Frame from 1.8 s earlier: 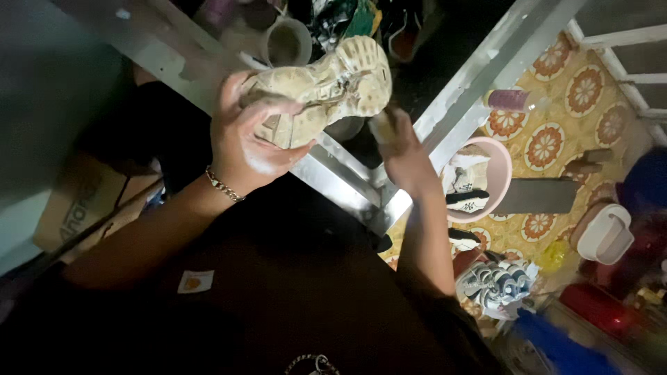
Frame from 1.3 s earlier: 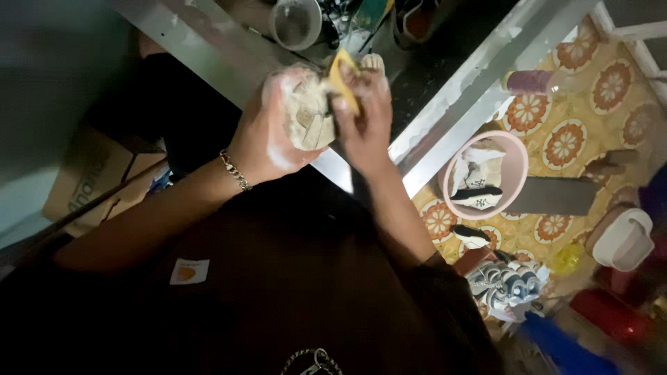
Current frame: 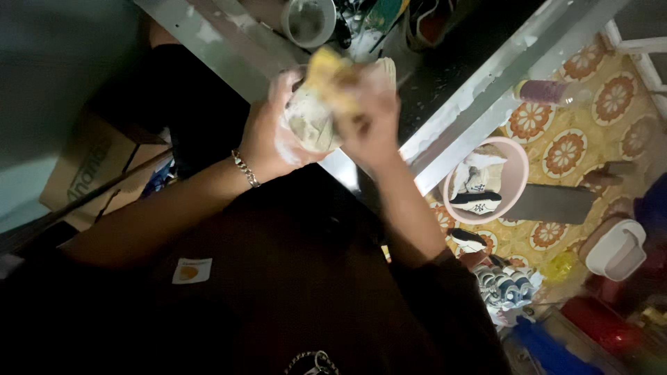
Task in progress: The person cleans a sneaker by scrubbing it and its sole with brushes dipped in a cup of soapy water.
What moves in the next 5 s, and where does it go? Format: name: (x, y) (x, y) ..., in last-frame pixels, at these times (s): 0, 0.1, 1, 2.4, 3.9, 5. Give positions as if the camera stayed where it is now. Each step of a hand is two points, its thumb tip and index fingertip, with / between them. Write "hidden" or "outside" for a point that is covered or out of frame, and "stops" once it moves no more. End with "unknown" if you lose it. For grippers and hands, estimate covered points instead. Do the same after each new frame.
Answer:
white sneaker with red BOSTON lettering: (321, 107) (322, 107) (344, 96) (336, 104) (336, 98) (329, 118)
yellow scrub brush: (331, 79) (345, 74) (320, 134) (360, 110) (291, 137) (342, 134)
left hand: (334, 152)/(307, 76) (333, 152)/(315, 76) (330, 126)/(320, 74) (326, 152)/(322, 79) (324, 140)/(310, 94) (323, 181)/(320, 141)
right hand: (337, 105)/(339, 94) (345, 92)/(349, 84) (321, 159)/(312, 138) (354, 125)/(363, 117) (304, 149)/(292, 149) (332, 152)/(336, 135)

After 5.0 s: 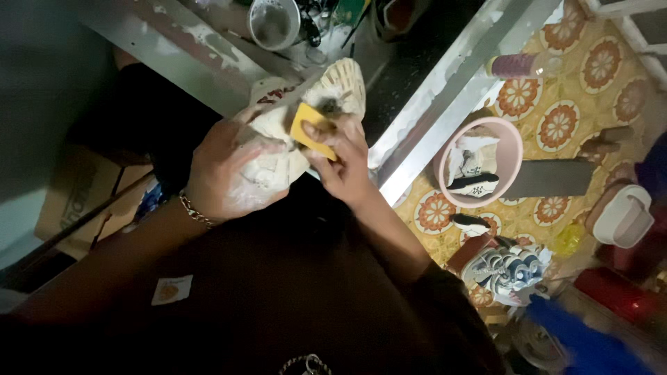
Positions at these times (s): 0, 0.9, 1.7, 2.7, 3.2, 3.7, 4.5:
white sneaker with red BOSTON lettering: (294, 117) (295, 115) (306, 115) (305, 115) (306, 112) stops
yellow scrub brush: (314, 131) (338, 106) (345, 131) (349, 128) (328, 125) (353, 114) (443, 104)
left hand: (297, 181)/(287, 141) (285, 171)/(267, 140) (283, 187)/(276, 149) (285, 181)/(279, 147) (283, 185)/(279, 143) stops
right hand: (307, 150)/(309, 133) (333, 122)/(343, 120) (341, 134)/(344, 133) (346, 122)/(344, 118) (324, 120)/(340, 113) (344, 120)/(350, 96) (422, 104)/(477, 87)

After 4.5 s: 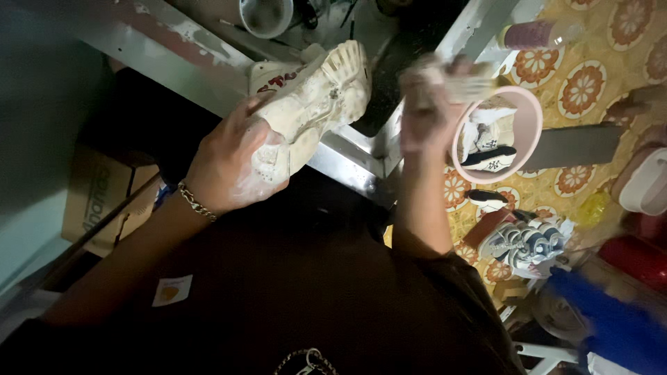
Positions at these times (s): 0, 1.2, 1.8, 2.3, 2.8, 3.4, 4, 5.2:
white sneaker with red BOSTON lettering: (304, 104) (300, 105) (304, 104) (357, 37) (300, 39) (303, 43) outside (359, 53)
yellow scrub brush: (448, 85) (329, 101) (435, 88) (463, 45) outside outside (326, 68) outside
left hand: (283, 183)/(274, 139) (283, 180)/(275, 135) (280, 176)/(273, 141) (301, 174)/(274, 123) outside outside outside outside/(381, 0)
right hand: (425, 87)/(485, 65) (341, 112)/(347, 90) (398, 78)/(421, 76) (416, 32)/(439, 7) outside outside (304, 95)/(328, 54) outside

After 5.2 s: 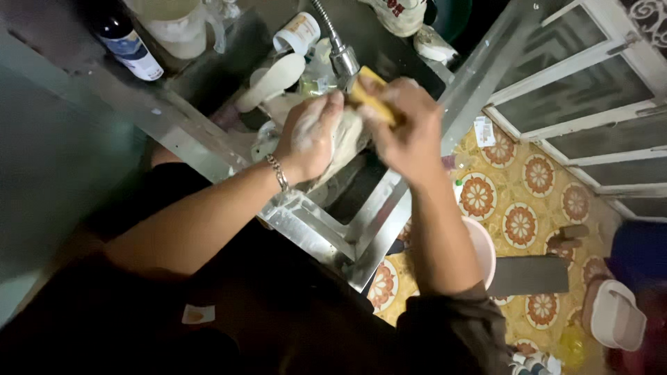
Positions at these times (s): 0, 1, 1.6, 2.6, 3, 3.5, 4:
white sneaker with red BOSTON lettering: (336, 141) (298, 123) (287, 116) (268, 103) (253, 121) (227, 172) (243, 161)
yellow scrub brush: (372, 97) (338, 121) (312, 125) (291, 145) (316, 152) (329, 151) (340, 150)
left hand: (333, 93)/(347, 120) (307, 68)/(311, 75) (312, 67)/(299, 62) (265, 81)/(267, 56) (244, 99)/(236, 67) (206, 207)/(214, 158) (248, 210)/(232, 190)
right hand: (361, 110)/(362, 95) (328, 126)/(338, 117) (300, 128)/(302, 132) (282, 150)/(289, 139) (316, 163)/(314, 164) (297, 183)/(298, 182) (334, 168)/(341, 139)

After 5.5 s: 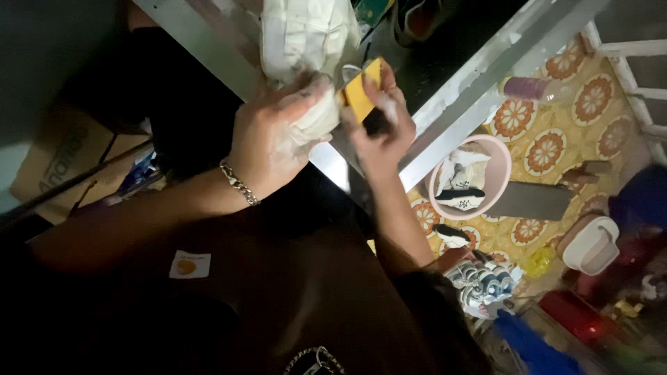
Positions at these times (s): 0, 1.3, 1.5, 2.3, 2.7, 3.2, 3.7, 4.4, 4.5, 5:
white sneaker with red BOSTON lettering: (310, 65) (301, 60) (302, 62) (268, 78) (253, 67) (259, 66) (272, 60) (249, 62) (255, 45) (249, 34)
yellow scrub brush: (361, 92) (311, 130) (334, 102) (348, 47) (306, 58) (339, 26) (364, 22) (316, 65) (374, 31) (375, 58)
left hand: (326, 135)/(325, 83) (299, 135)/(301, 92) (291, 140)/(303, 111) (265, 159)/(241, 107) (253, 154)/(240, 98) (245, 141)/(246, 102) (247, 134)/(248, 104) (233, 129)/(230, 84) (217, 118)/(217, 58) (325, 106)/(338, 34)
right hand: (347, 107)/(367, 80) (304, 160)/(314, 127) (320, 122)/(337, 95) (330, 73)/(349, 40) (291, 99)/(306, 58) (320, 56)/(335, 20) (352, 36)/(364, 23) (309, 103)/(320, 67) (353, 53)/(374, 26) (374, 69)/(377, 53)

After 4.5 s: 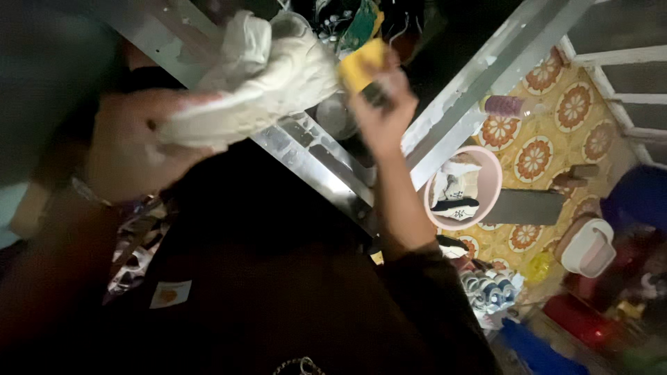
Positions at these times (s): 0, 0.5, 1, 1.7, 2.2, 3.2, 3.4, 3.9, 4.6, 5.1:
white sneaker with red BOSTON lettering: (255, 85) (248, 73) (292, 93) (295, 103) (319, 101) (335, 102) (327, 104) (319, 105) (323, 100) (294, 118)
yellow scrub brush: (362, 66) (364, 87) (404, 143) (421, 126) (429, 124) (384, 137) (368, 135) (359, 131) (350, 132) (354, 93)
left hand: (222, 152)/(221, 98) (320, 132)/(329, 68) (337, 155)/(386, 87) (346, 159)/(393, 99) (354, 146)/(401, 100) (342, 148)/(352, 111) (359, 159)/(328, 111) (309, 170)/(297, 115) (304, 167)/(293, 123) (272, 189)/(251, 129)
right hand: (344, 85)/(361, 62) (364, 97)/(366, 83) (380, 158)/(408, 139) (401, 136)/(424, 125) (406, 135)/(431, 124) (366, 153)/(383, 141) (347, 154)/(369, 137) (340, 150)/(359, 131) (329, 156)/(349, 132) (340, 121)/(346, 94)

